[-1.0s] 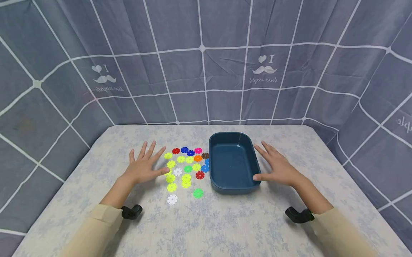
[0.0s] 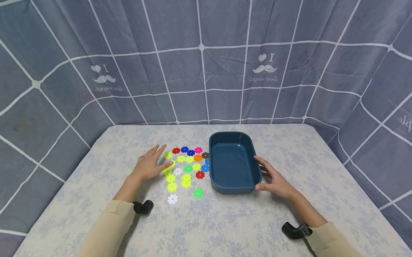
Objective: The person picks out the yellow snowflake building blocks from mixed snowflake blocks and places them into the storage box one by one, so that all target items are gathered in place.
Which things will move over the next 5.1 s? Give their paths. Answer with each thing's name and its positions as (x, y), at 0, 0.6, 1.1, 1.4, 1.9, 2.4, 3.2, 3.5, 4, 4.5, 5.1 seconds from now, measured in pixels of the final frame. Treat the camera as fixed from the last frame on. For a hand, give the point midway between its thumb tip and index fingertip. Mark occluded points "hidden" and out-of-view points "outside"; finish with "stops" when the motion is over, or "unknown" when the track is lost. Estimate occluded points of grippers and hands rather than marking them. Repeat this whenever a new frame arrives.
yellow snowflake block: (168, 155) (168, 155) (168, 154) (168, 155) (167, 154) (166, 154) (175, 146) (181, 143) (193, 139) (203, 139) (211, 140)
left hand: (166, 154) (165, 153) (167, 154) (166, 155) (165, 155) (164, 153) (171, 144) (178, 140) (190, 136) (200, 136) (209, 137)

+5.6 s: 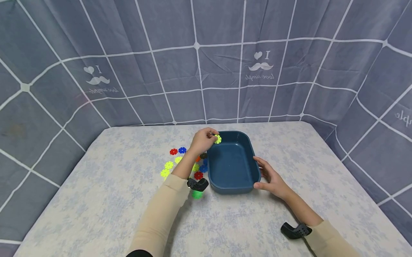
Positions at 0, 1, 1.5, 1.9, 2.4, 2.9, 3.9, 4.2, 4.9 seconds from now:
yellow snowflake block: (218, 139) (228, 138) (235, 138) (239, 141) (238, 142) (238, 146) stops
left hand: (215, 136) (226, 135) (233, 135) (237, 137) (236, 138) (235, 144) (233, 145) (233, 144) (236, 137)

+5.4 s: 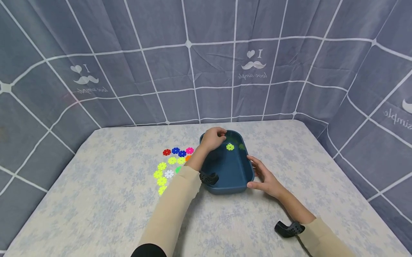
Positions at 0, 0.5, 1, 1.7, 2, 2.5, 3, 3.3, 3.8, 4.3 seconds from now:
left hand: (224, 135) (213, 134) (201, 138) (190, 145) (184, 146) (169, 153) (161, 160) (156, 162) (156, 163) (157, 166)

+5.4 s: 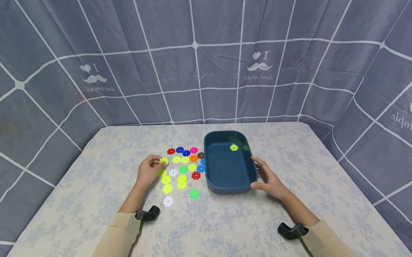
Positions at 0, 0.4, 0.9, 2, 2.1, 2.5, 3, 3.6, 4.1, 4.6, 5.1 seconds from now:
yellow snowflake block: (164, 161) (164, 160) (173, 155) (185, 144) (186, 144) (192, 141) (198, 140) (208, 136) (214, 137) (222, 137) (230, 136)
left hand: (160, 162) (160, 160) (169, 155) (181, 142) (183, 142) (188, 140) (195, 138) (205, 135) (211, 136) (219, 135) (227, 135)

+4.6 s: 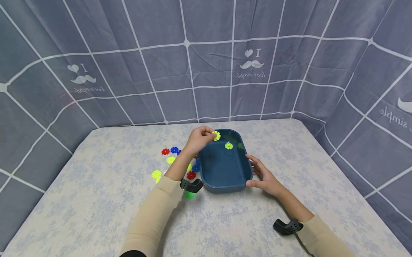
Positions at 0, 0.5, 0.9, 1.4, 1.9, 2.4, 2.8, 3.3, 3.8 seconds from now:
yellow snowflake block: (216, 136) (225, 134) (230, 135) (231, 144) (231, 150) (230, 153) stops
left hand: (213, 134) (222, 133) (227, 134) (229, 142) (227, 148) stops

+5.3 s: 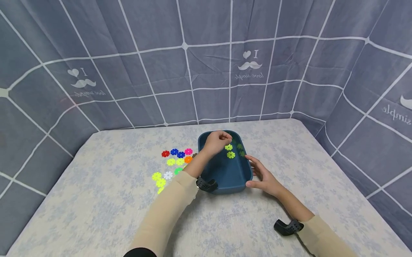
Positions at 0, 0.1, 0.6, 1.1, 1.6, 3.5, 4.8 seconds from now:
left hand: (229, 140) (228, 139) (217, 142) (206, 148) (193, 154) (153, 174) (151, 173)

